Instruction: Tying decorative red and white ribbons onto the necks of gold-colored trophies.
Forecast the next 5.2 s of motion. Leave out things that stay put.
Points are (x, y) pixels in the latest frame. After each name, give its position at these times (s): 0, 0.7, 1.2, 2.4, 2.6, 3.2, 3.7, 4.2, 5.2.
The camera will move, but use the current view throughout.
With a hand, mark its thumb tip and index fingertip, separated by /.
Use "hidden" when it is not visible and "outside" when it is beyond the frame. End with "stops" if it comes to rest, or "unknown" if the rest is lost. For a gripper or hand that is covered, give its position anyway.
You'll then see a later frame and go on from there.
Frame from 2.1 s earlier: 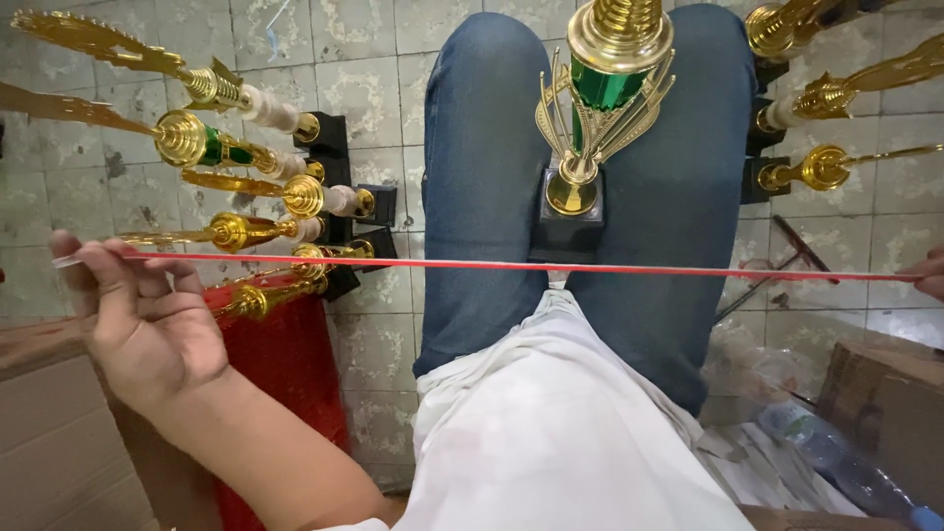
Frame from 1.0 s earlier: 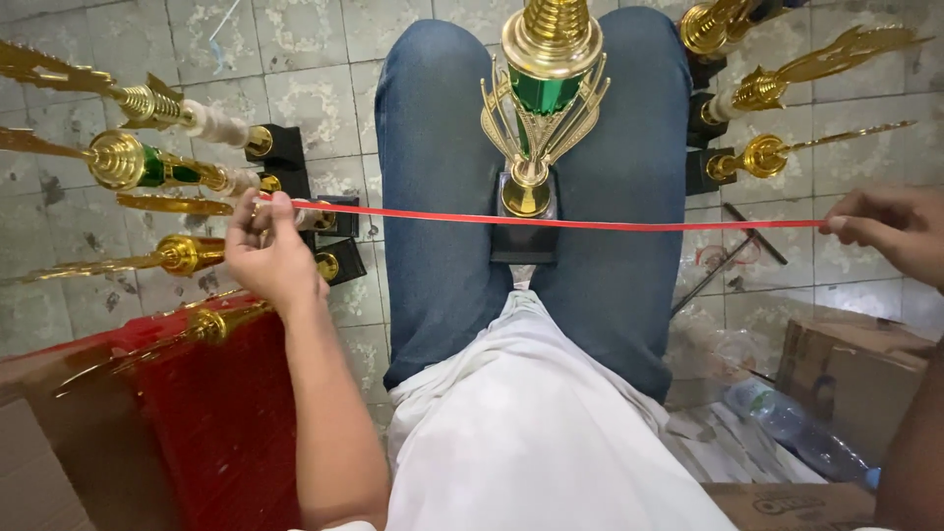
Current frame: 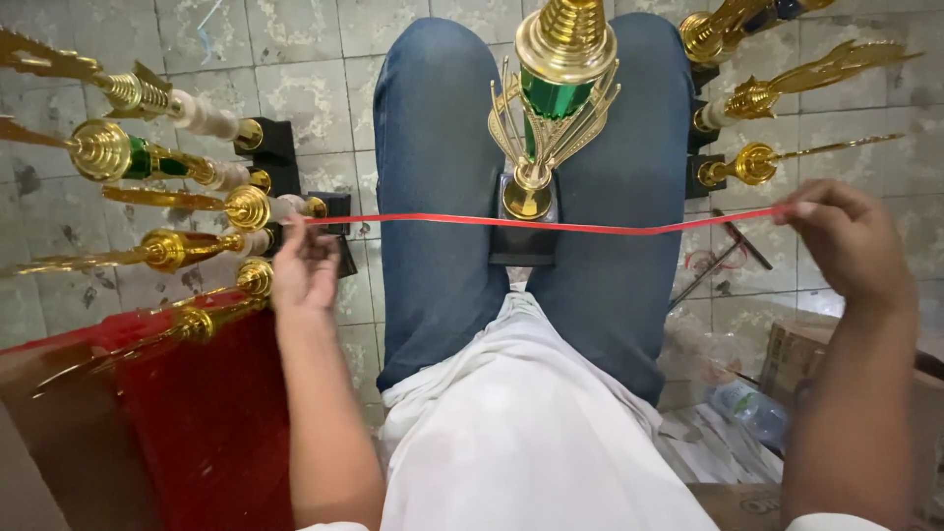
left hand: (293, 221)/(298, 218) (355, 212)/(334, 207) (379, 207)/(367, 206) (391, 230)/(376, 211) (403, 224)/(377, 206) (372, 241)/(385, 220) (362, 233)/(384, 227) (389, 256)/(401, 244) (453, 228)/(452, 219)
right hand: (803, 212)/(797, 214) (741, 211)/(746, 220) (669, 205)/(659, 194) (731, 231)/(723, 230) (659, 232)/(660, 229) (654, 220)/(645, 220) (654, 236)/(643, 229) (652, 245)/(651, 229) (596, 233)/(593, 204)

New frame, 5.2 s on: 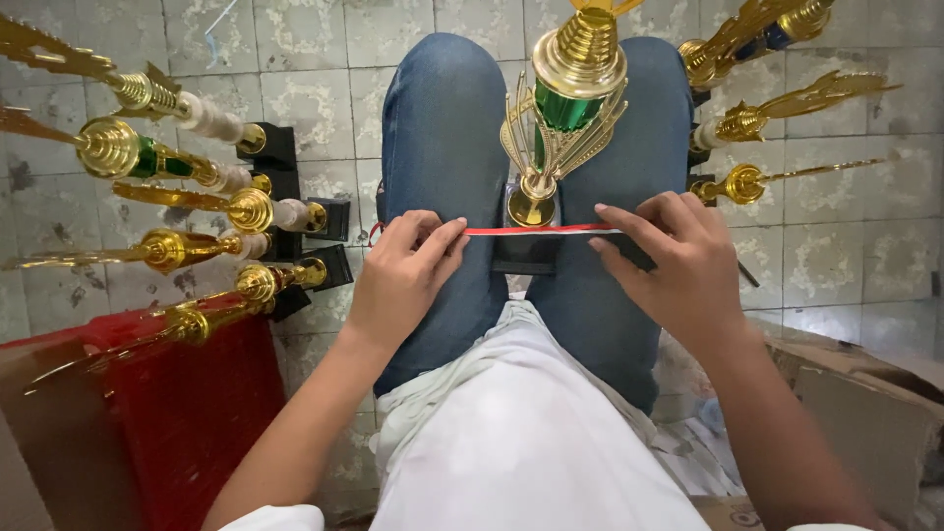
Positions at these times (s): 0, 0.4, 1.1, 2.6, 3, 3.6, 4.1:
red and white ribbon: (531, 230) (531, 228) (539, 248) (570, 243) (583, 245) (598, 244) (598, 241)
left hand: (461, 230)/(461, 221) (456, 232)/(464, 222) (457, 255)/(455, 248) (425, 257)/(433, 255) (414, 251)/(422, 247) (410, 247)/(415, 243) (411, 248)/(413, 242)
right hand: (601, 240)/(599, 211) (604, 226)/(604, 217) (628, 262)/(621, 247) (717, 249)/(717, 247) (771, 255)/(760, 252) (808, 260)/(791, 243) (808, 255)/(805, 249)

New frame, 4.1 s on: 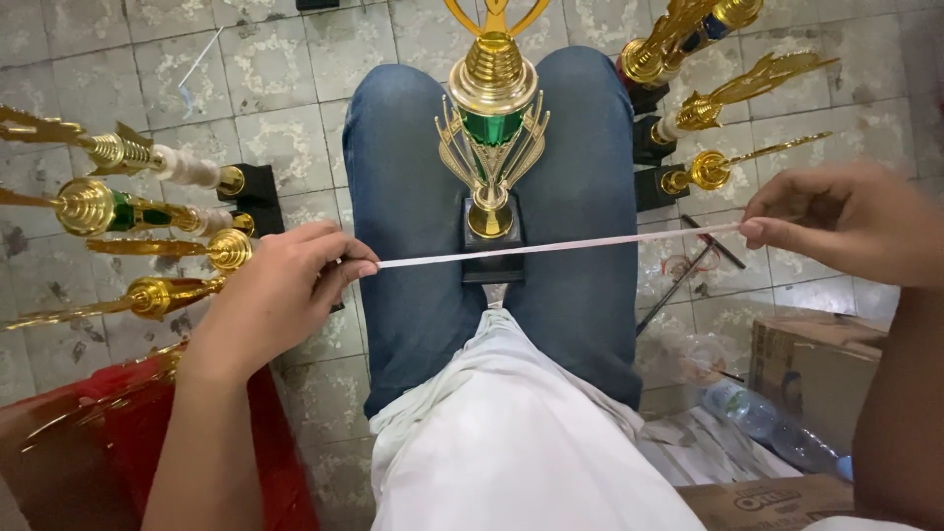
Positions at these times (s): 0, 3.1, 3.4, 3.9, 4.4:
red and white ribbon: (549, 246) outside outside outside outside
left hand: (365, 272)/(368, 267) outside outside (136, 68)/(136, 72) (127, 67)/(133, 79)

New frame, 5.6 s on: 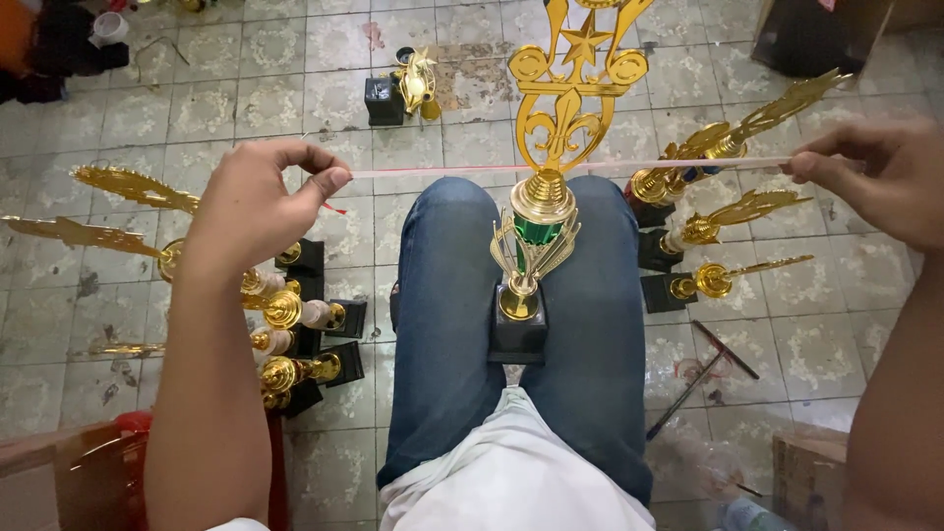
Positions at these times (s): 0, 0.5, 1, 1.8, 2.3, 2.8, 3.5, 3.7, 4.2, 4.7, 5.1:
red and white ribbon: (575, 165) (585, 168) (579, 170) (540, 332) (544, 347) (540, 350) (541, 356) (540, 354) (543, 362) (550, 364) (542, 346)
left hand: (340, 178)/(339, 182) (357, 185)/(358, 185) (353, 208)/(351, 200) (519, 453)/(521, 451) (537, 472)/(535, 448) (533, 471)/(534, 446) (545, 481)/(551, 463) (544, 482)/(547, 461) (551, 501)/(558, 478) (553, 510)/(566, 492) (542, 497)/(552, 485)
right hand: (798, 165)/(795, 158) (831, 179)/(831, 173) (850, 205)/(847, 200) (572, 471)/(570, 467) (558, 474)/(565, 464) (552, 470)/(560, 467) (559, 488)/(560, 494) (557, 490)/(560, 504) (565, 513)/(564, 512) (570, 510)/(575, 522) (562, 486)/(579, 505)

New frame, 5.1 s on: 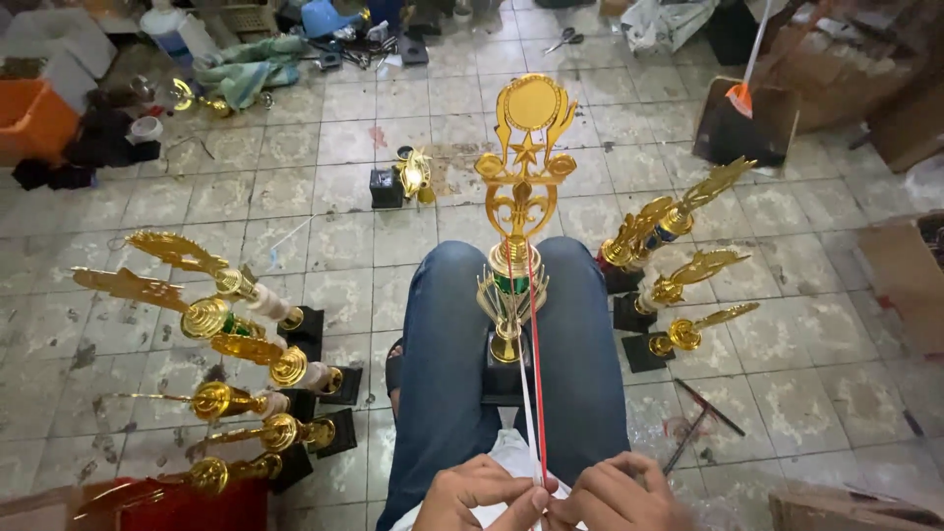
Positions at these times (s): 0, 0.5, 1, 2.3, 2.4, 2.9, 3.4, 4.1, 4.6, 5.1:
red and white ribbon: (534, 369) (538, 350) (540, 333) (539, 345) (537, 345) (536, 346) (532, 345) (531, 347) (539, 330) (536, 328)
left hand: (540, 501)/(548, 493) (553, 504)/(557, 501) (561, 505)/(563, 508) (518, 323)/(545, 311) (516, 322)/(543, 311) (517, 319)/(536, 304) (536, 326)/(541, 307) (507, 323)/(535, 303) (523, 319)/(536, 305) (526, 320)/(541, 308)
right hand: (559, 505)/(575, 521) (546, 447)/(550, 409) (546, 408)/(557, 412) (545, 436)/(545, 428) (545, 436)/(544, 428) (542, 435)/(543, 426) (541, 430)/(543, 420) (552, 432)/(552, 418) (593, 421)/(596, 406) (607, 420)/(613, 416)

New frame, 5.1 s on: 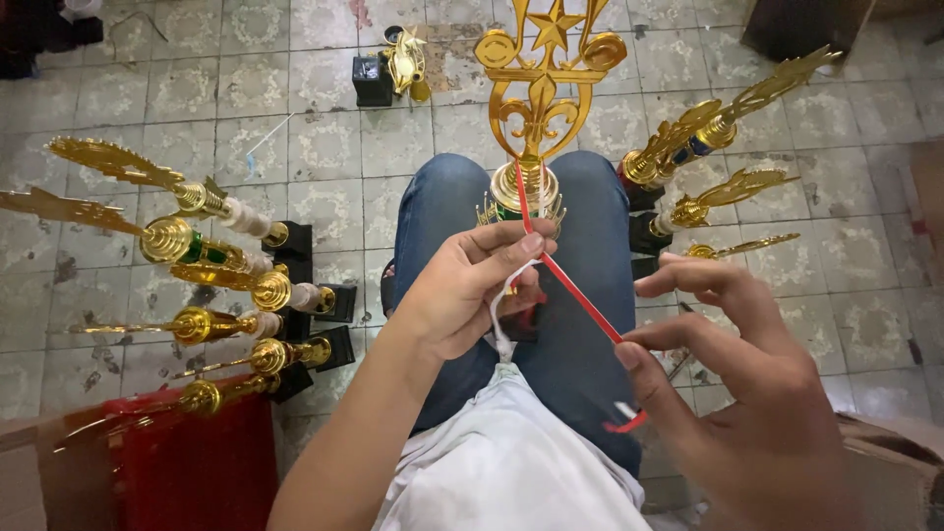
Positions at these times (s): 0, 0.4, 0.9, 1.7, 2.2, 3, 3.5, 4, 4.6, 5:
red and white ribbon: (543, 257) (520, 254) (521, 249) (520, 252) (520, 250) (515, 239) (517, 228) (523, 223) (546, 222) (549, 236)
left hand: (530, 245)/(549, 229) (495, 240)/(517, 224) (509, 248)/(527, 241) (511, 248)/(532, 246) (520, 247)/(531, 245) (519, 258)/(523, 254) (525, 249)/(528, 241) (532, 248)/(535, 241) (535, 236)/(537, 229) (532, 234)/(531, 229)
right hand: (623, 372)/(631, 368) (612, 304)/(618, 305) (587, 259)/(594, 260) (598, 257)/(595, 237) (549, 241)/(523, 255) (534, 214)/(519, 246) (530, 212)/(525, 238) (552, 211)/(539, 222) (595, 244)/(572, 247) (590, 310)/(582, 317)

